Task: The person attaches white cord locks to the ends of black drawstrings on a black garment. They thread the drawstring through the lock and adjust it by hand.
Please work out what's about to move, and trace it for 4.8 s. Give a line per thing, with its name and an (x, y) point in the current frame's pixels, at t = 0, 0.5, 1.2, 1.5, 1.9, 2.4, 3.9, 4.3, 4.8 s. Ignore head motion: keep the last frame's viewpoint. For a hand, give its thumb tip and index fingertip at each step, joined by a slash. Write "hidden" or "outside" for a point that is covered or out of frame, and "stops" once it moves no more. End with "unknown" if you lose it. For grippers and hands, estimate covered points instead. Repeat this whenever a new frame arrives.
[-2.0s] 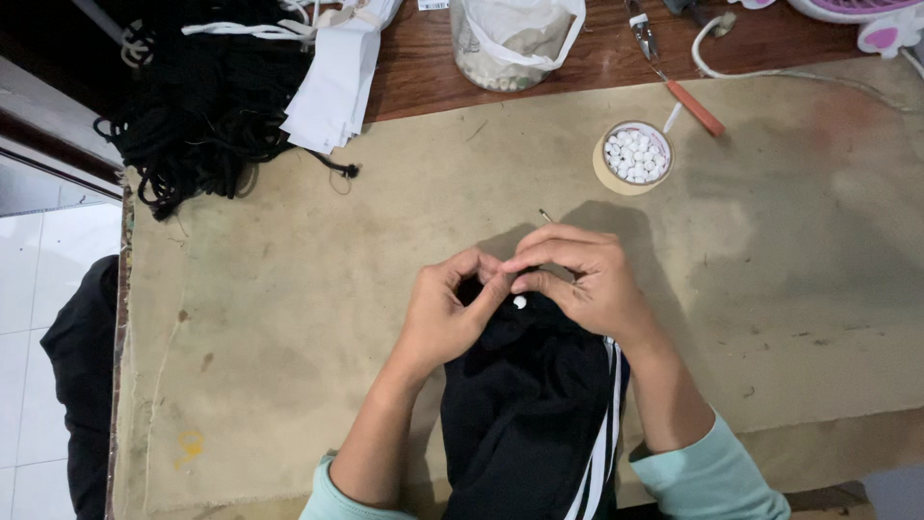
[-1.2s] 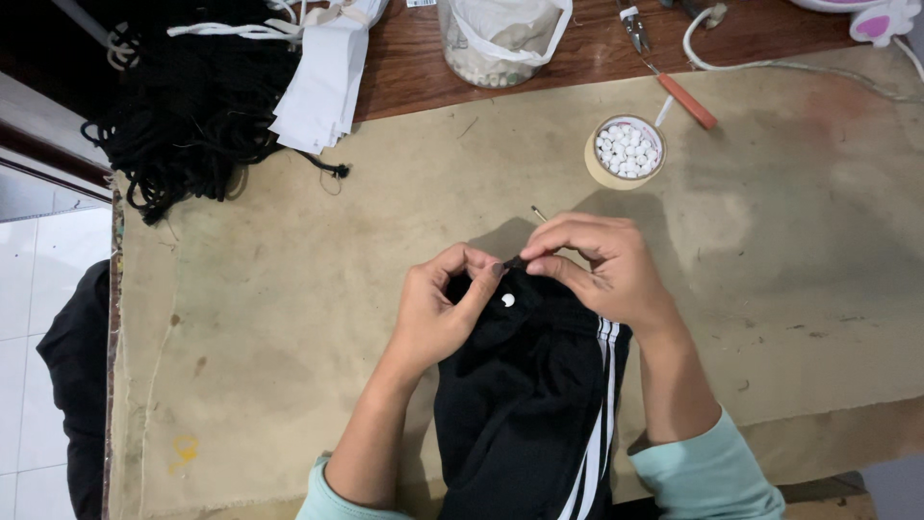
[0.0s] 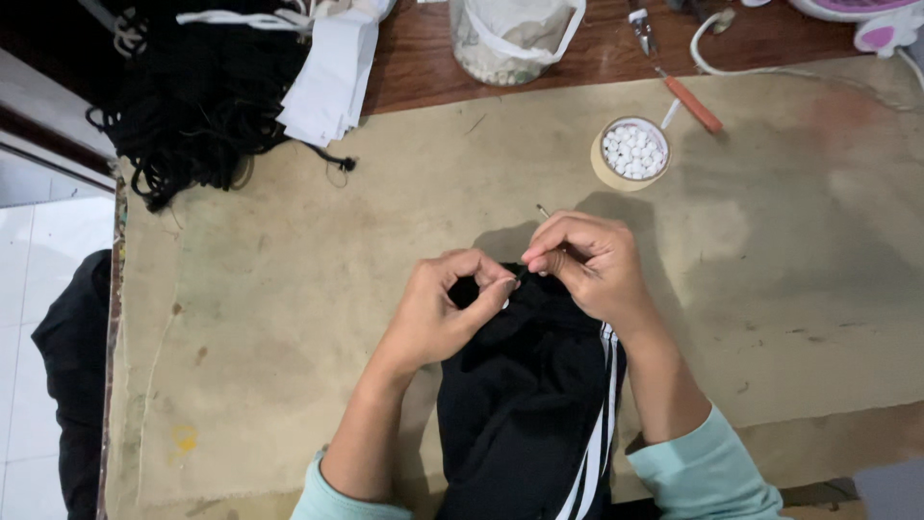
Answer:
black drawstring: (520, 272) (480, 282) (483, 260) (486, 243) (517, 259) (506, 269) (517, 265) stops
left hand: (513, 282)/(512, 288) (404, 330)/(399, 322) (474, 233)/(503, 221) (478, 236)/(504, 216) (500, 262)/(486, 233) (502, 274)/(502, 269) (510, 263)/(514, 264) (503, 260)/(516, 254) (510, 267)/(508, 263)
right hand: (520, 258)/(526, 262) (561, 191)/(550, 181) (478, 283)/(492, 239) (473, 290)/(486, 277) (511, 294)/(517, 217) (505, 273)/(508, 281) (516, 257)/(516, 257) (527, 234)/(525, 271) (523, 236)/(521, 274)

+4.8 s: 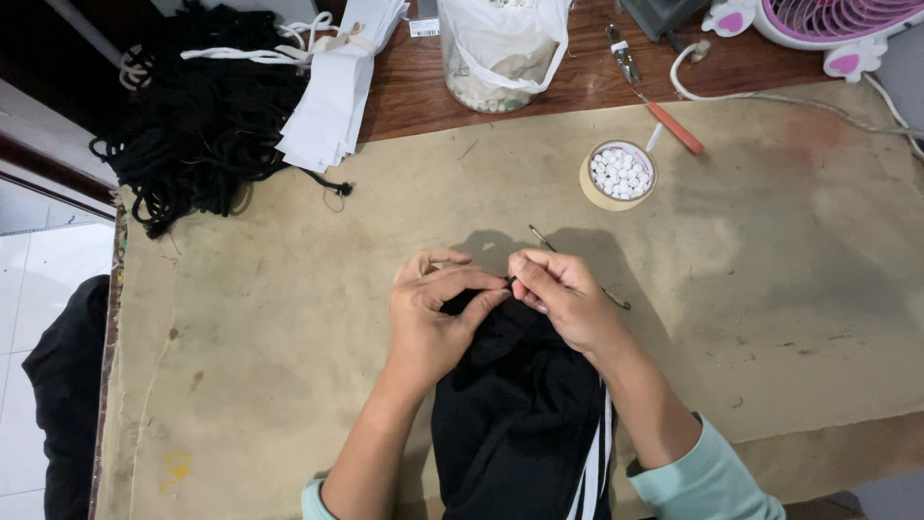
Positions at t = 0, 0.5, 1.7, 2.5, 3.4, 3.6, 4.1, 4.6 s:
white cord lock: hidden hidden (639, 180) (515, 267) (503, 274) (492, 272) (479, 266) (485, 269)
left hand: (502, 286)/(500, 282) (508, 285)/(501, 287) (484, 267)/(486, 255) (510, 279)/(499, 237) (519, 282)/(510, 258) (504, 278)/(490, 259) (491, 270)/(475, 269) (498, 271)/(483, 272)
right hand: (514, 255)/(513, 293) (517, 261)/(514, 296) (636, 187)/(640, 174) (511, 267)/(508, 257) (514, 270)/(517, 247) (489, 324)/(512, 261) (490, 301)/(509, 262) (504, 269)/(504, 267)

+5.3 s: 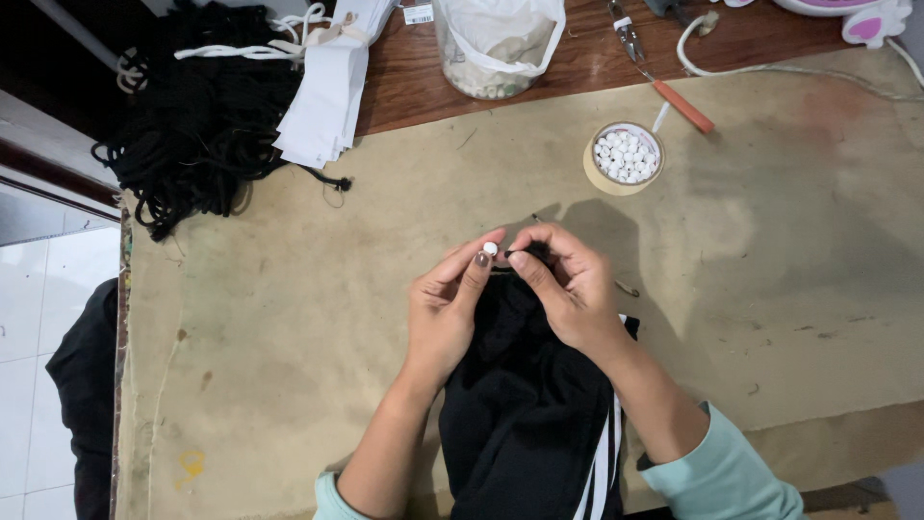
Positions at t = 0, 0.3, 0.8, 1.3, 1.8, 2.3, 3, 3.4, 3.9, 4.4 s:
black drawstring: (513, 256) (511, 256) (513, 257) (504, 262) (479, 263) (480, 259) (461, 258) (465, 260) stops
white cord lock: (489, 248) (495, 253) (497, 256) (492, 252) (469, 242) (444, 237) (438, 237) (445, 240) (454, 241) (451, 253)
long metal threading needle: (569, 255) (569, 255) (569, 255) (569, 255) (569, 255) (556, 238) (469, 258) (474, 258) (476, 262) (469, 278)
left hand: (491, 253)/(501, 230) (503, 258)/(508, 228) (500, 263)/(499, 224) (494, 257)/(491, 239) (470, 247)/(463, 231) (442, 240)/(441, 224) (436, 239)/(437, 222) (446, 242)/(444, 223) (459, 245)/(454, 224) (452, 256)/(456, 238)
right hand: (516, 254)/(511, 250) (512, 254)/(510, 252) (511, 258)/(512, 255) (496, 252)/(498, 250) (489, 262)/(474, 240) (572, 238)/(584, 228) (500, 263)/(482, 260) (506, 262)/(487, 262) (501, 264)/(484, 262) (493, 271)/(478, 267)

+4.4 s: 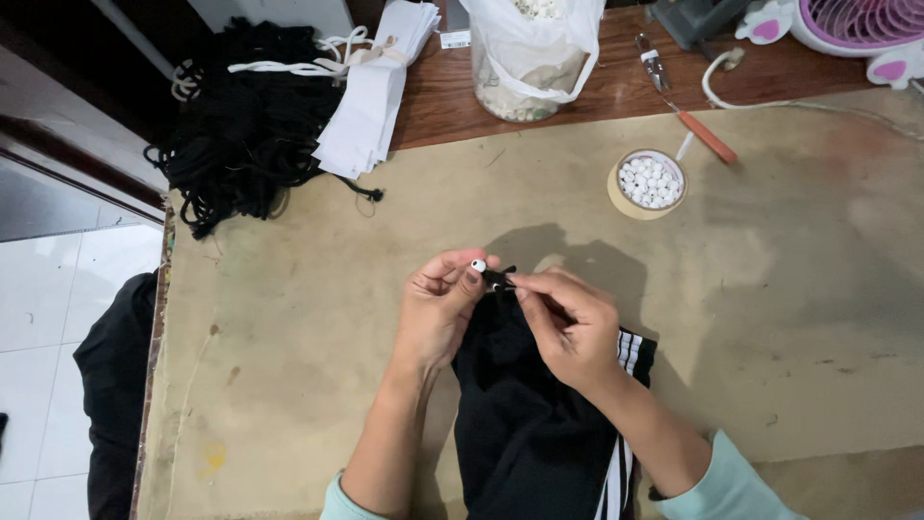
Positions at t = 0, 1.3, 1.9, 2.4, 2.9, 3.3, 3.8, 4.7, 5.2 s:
long metal threading needle: (510, 286) (516, 286) (511, 261) (509, 267) (510, 264) (511, 264) (502, 273) (498, 281) (496, 285)
left hand: (480, 268)/(483, 252) (487, 266)/(485, 255) (482, 264)/(481, 250) (483, 266)/(484, 248) (493, 265)/(488, 246) (500, 267)/(493, 247) (491, 271)/(486, 258) (477, 273)/(481, 275) (480, 274)/(483, 273)
right hand: (521, 284)/(507, 279) (531, 278)/(503, 264) (550, 273)/(520, 259) (546, 273)/(514, 267) (544, 278)/(513, 267) (544, 282)/(513, 265) (530, 290)/(500, 269) (526, 294)/(493, 278) (513, 295)/(497, 283)

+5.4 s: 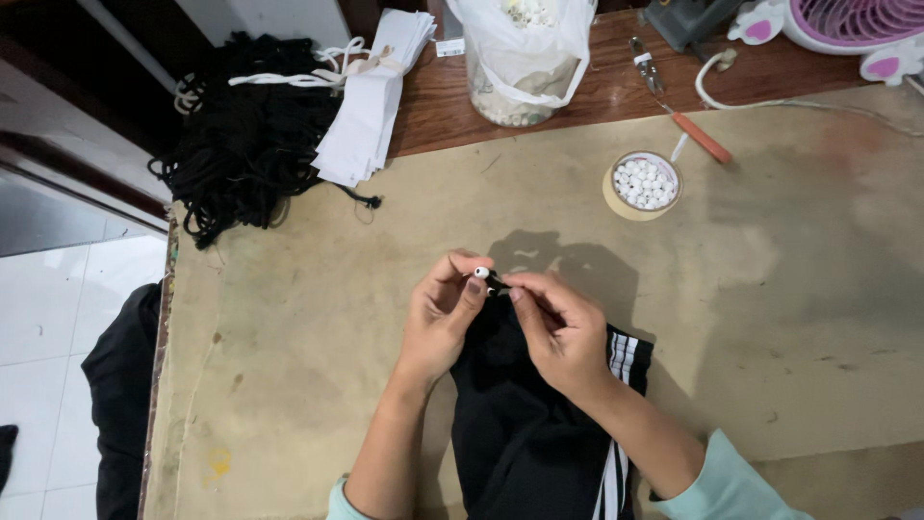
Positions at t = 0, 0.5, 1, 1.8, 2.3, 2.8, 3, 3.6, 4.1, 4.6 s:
white cord lock: (481, 272) (473, 292) (477, 283) (490, 269) (489, 271) (497, 274) (496, 281) (502, 273) (498, 279) (495, 284)
left hand: (482, 276)/(488, 268) (481, 291)/(485, 292) (484, 281)/(488, 281) (490, 272)/(490, 250) (476, 270)/(482, 270) (487, 280)/(488, 274) (486, 286)/(492, 284) (494, 282)/(497, 275) (492, 286)/(492, 279) (485, 284)/(489, 286)
right hand: (517, 289)/(503, 280) (505, 298)/(490, 297) (513, 291)/(493, 288) (523, 279)/(496, 271) (532, 282)/(502, 269) (524, 274)/(501, 272) (520, 276)/(504, 277) (525, 273)/(509, 273) (520, 278)/(507, 279) (519, 284)/(509, 284)

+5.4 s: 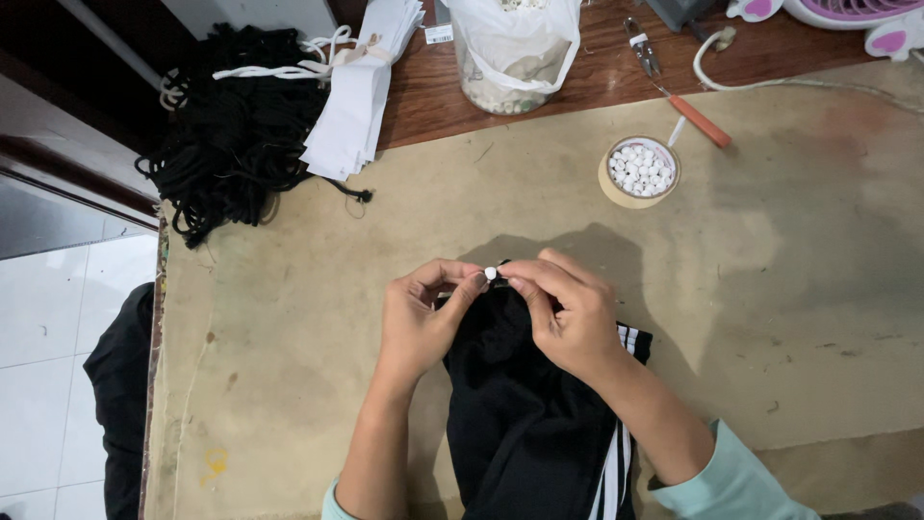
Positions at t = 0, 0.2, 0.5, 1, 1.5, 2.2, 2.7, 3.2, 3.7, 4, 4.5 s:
left hand: (485, 275)/(484, 270) (484, 276)/(484, 275) (483, 277)/(489, 278) (490, 274)/(490, 266) (484, 278)/(488, 280) (505, 273)/(506, 264) (503, 271)/(510, 267) (502, 269)/(511, 264) (505, 267)/(507, 257) (490, 265)/(497, 268) (489, 261)/(494, 257)
right hand: (515, 268)/(499, 272) (515, 269)/(501, 270) (509, 272)/(494, 267) (512, 268)/(494, 264) (519, 270)/(500, 267) (513, 270)/(506, 269) (519, 268)/(512, 277) (527, 270)/(513, 275) (517, 273)/(517, 292) (508, 280)/(495, 293) (536, 266)/(529, 263)

